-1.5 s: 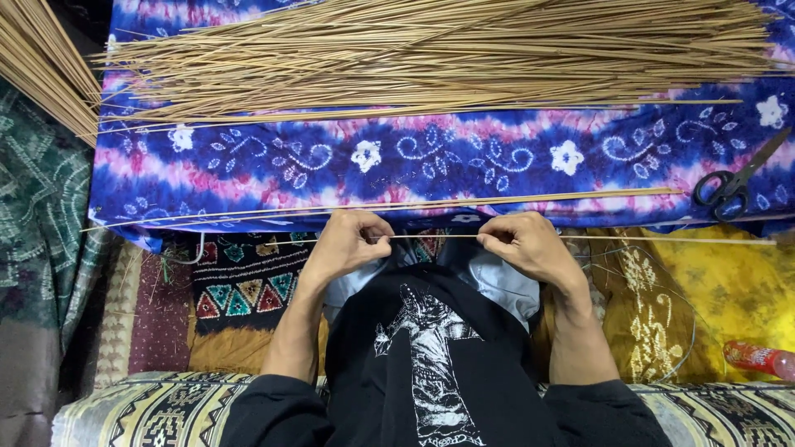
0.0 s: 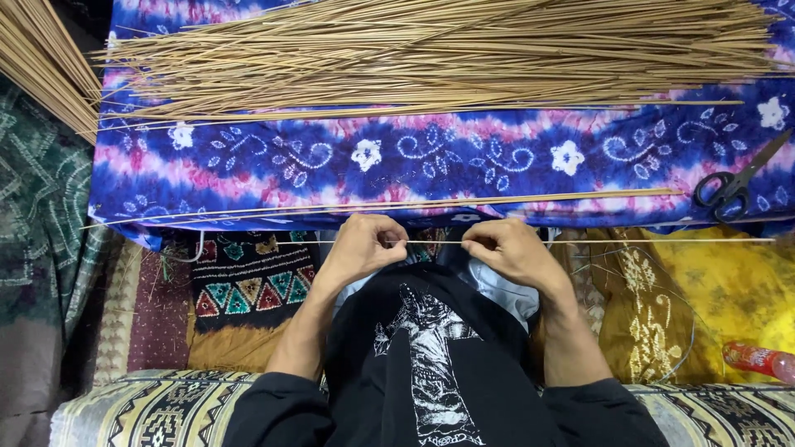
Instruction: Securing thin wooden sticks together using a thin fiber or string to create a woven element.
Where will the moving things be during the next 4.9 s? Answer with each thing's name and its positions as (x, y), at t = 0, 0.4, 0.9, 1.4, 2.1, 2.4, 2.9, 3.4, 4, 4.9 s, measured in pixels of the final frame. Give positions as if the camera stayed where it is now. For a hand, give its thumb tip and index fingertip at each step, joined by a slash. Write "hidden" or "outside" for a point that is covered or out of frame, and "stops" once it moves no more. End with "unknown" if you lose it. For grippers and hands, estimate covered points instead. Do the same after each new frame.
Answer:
thin wooden stick: (519, 242) (549, 237) (516, 241) (555, 233) (554, 238) (536, 240) (539, 235) (534, 246) (556, 238) (556, 242)
left hand: (408, 246)/(405, 243) (388, 244)/(392, 238) (406, 250)/(407, 245) (376, 238)/(378, 232) (397, 244)/(400, 238) (414, 247)/(413, 244) (384, 244)/(387, 240) (424, 254)/(424, 250) (387, 246)/(387, 243) (414, 249)/(417, 244)
right hand: (464, 246)/(461, 250) (493, 239)/(488, 239) (468, 243)/(463, 246) (509, 230)/(501, 231) (480, 238)/(476, 238) (462, 243)/(458, 244) (489, 234)/(483, 233) (445, 249)/(443, 254) (490, 241)/(484, 243) (482, 247)/(473, 246)

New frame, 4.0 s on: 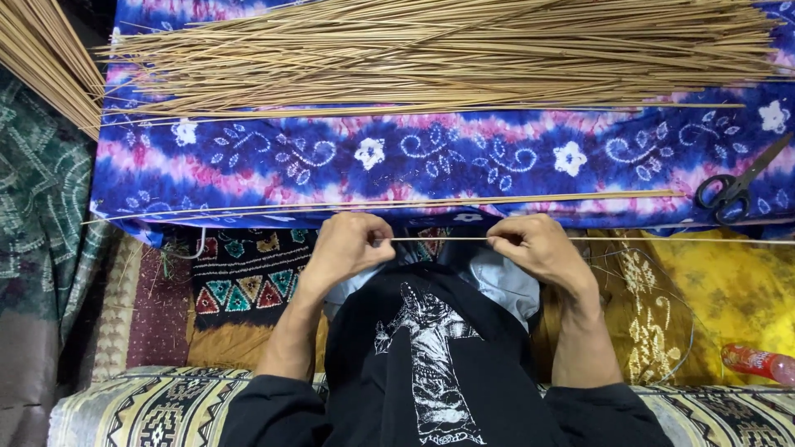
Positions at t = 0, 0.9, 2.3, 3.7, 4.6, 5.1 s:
thin wooden stick: (559, 238) (559, 242) (562, 239) (560, 240) (566, 237) (526, 247)
left hand: (390, 244)/(390, 241) (417, 247)/(420, 242) (385, 247)/(395, 243) (394, 244)/(394, 240) (380, 243)/(384, 239) (442, 255)/(437, 253)
right hand: (493, 240)/(486, 243) (485, 246)/(476, 246) (500, 238)/(488, 239) (498, 237)/(488, 238) (517, 237)/(504, 236) (451, 250)/(443, 254)

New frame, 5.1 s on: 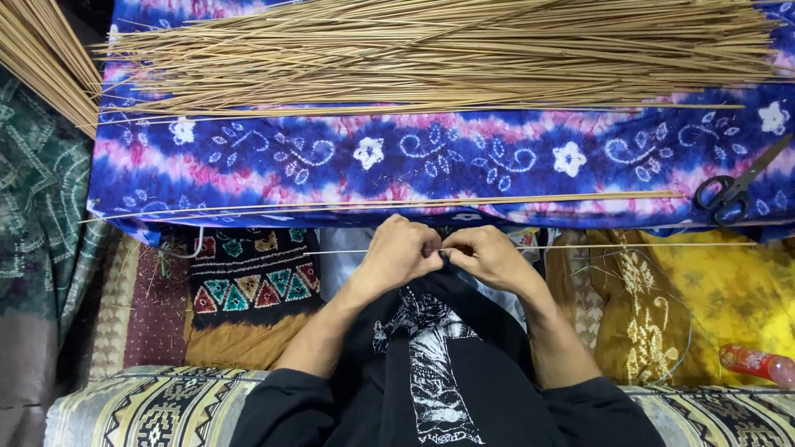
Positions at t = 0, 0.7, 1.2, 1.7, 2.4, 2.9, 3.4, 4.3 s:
thin wooden stick: (524, 247) (564, 237) (530, 244) (563, 237) (511, 248) (545, 237) (558, 239) (567, 237)
left hand: (440, 255)/(435, 254) (383, 248)/(386, 244) (431, 255)/(432, 252) (377, 247)/(384, 244) (424, 260)/(425, 257) (379, 248)/(385, 243) (397, 250)/(402, 245) (378, 259)/(383, 255)
right hand: (448, 251)/(441, 255) (502, 236)/(492, 235) (461, 249)/(452, 252) (509, 237)/(497, 237) (442, 256)/(434, 259) (493, 240)/(482, 239) (501, 241)/(489, 240) (512, 240)/(498, 241)

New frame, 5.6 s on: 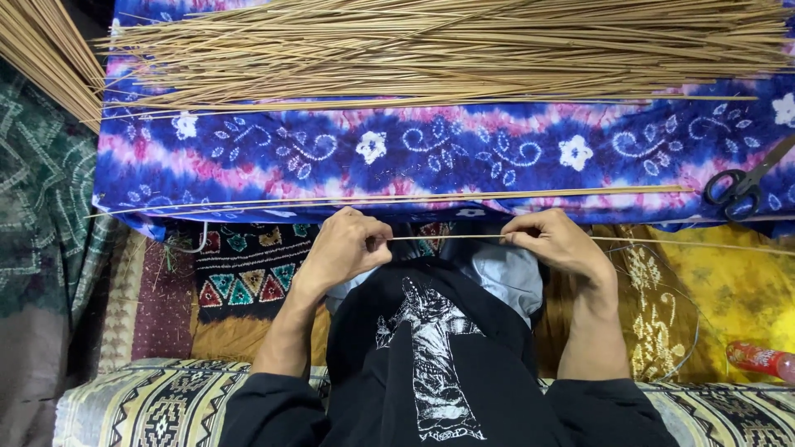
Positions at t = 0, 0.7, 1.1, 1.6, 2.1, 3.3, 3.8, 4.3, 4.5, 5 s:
thin wooden stick: (569, 237) (534, 239) (530, 240) (527, 242) (555, 239) (542, 241) (514, 248) (575, 237) (569, 239) (534, 240)
left hand: (384, 246)/(389, 243) (405, 247)/(407, 247) (418, 250)/(416, 249) (417, 255)/(421, 253) (398, 247)/(404, 247) (388, 259)/(393, 259) (423, 264)/(419, 264) (378, 253)/(390, 246) (389, 254)/(395, 251) (428, 252)/(430, 247)
right hand: (510, 236)/(497, 238) (493, 239)/(479, 244) (478, 244)/(465, 249) (469, 247)/(457, 248) (483, 243)/(471, 247) (481, 248)/(471, 255) (446, 259)/(440, 263) (522, 238)/(509, 241) (513, 241)/(502, 246) (462, 247)/(457, 251)

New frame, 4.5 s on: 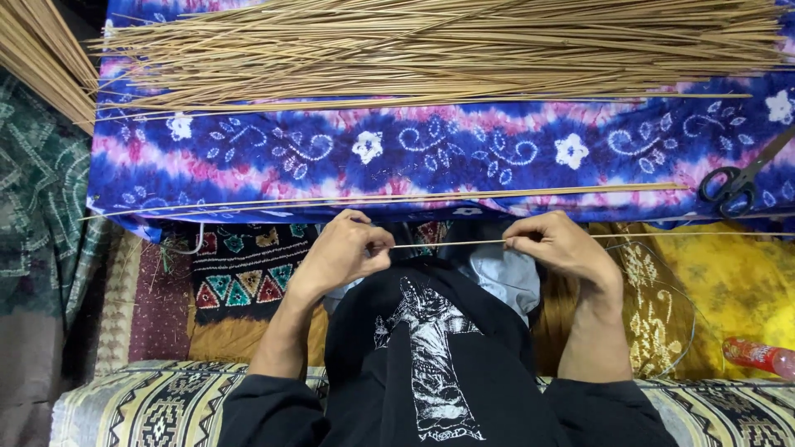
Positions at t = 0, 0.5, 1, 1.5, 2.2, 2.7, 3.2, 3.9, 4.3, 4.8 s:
thin wooden stick: (566, 237) (531, 239) (572, 224) (512, 243) (559, 233) (575, 230) (580, 219) (579, 215) (556, 223) (553, 230)
left hand: (387, 253)/(393, 251) (426, 251)/(428, 246) (388, 250)/(394, 247) (425, 258)/(425, 257) (387, 252)/(390, 252) (380, 250)/(381, 249) (376, 232)/(373, 232) (370, 216)/(366, 219) (388, 246)/(391, 250) (403, 230)/(405, 228)
right hand: (511, 240)/(499, 244) (460, 246)/(455, 250) (519, 231)/(509, 230) (438, 256)/(435, 260) (490, 240)/(481, 240) (513, 237)/(503, 233) (513, 221)/(506, 215) (516, 210)/(512, 207) (480, 238)/(474, 232) (470, 230)/(459, 223)

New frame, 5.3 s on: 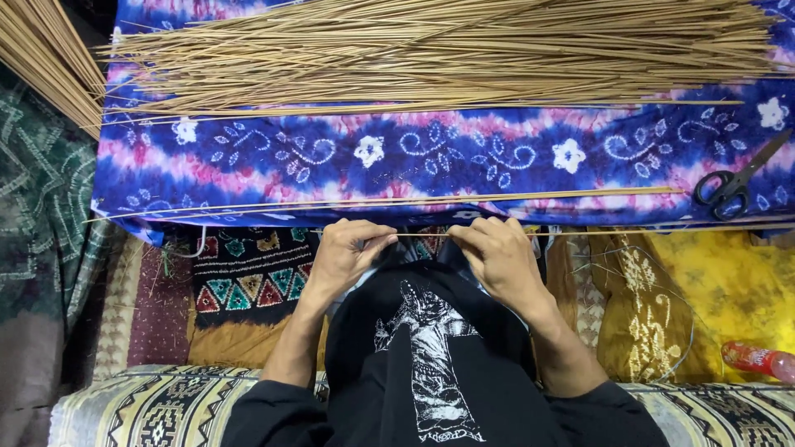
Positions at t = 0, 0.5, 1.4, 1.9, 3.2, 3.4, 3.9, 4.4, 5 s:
thin wooden stick: (551, 233) (553, 228) (509, 235) (491, 235) (438, 244) (425, 250) (407, 248) (350, 258) (349, 249)
left hand: (393, 234)/(397, 234) (374, 235)/(377, 233) (426, 243)/(430, 242) (421, 240)/(425, 238) (407, 248)/(413, 246) (428, 254)/(431, 252) (419, 248)/(427, 246) (431, 252)/(436, 251) (398, 244)/(403, 247)
right hand: (458, 241)/(450, 235) (490, 237)/(479, 231) (471, 243)/(463, 237) (466, 237)/(456, 233) (475, 246)/(467, 248) (454, 252)/(447, 254) (444, 249)/(437, 246) (451, 252)/(443, 247) (487, 237)/(484, 243)

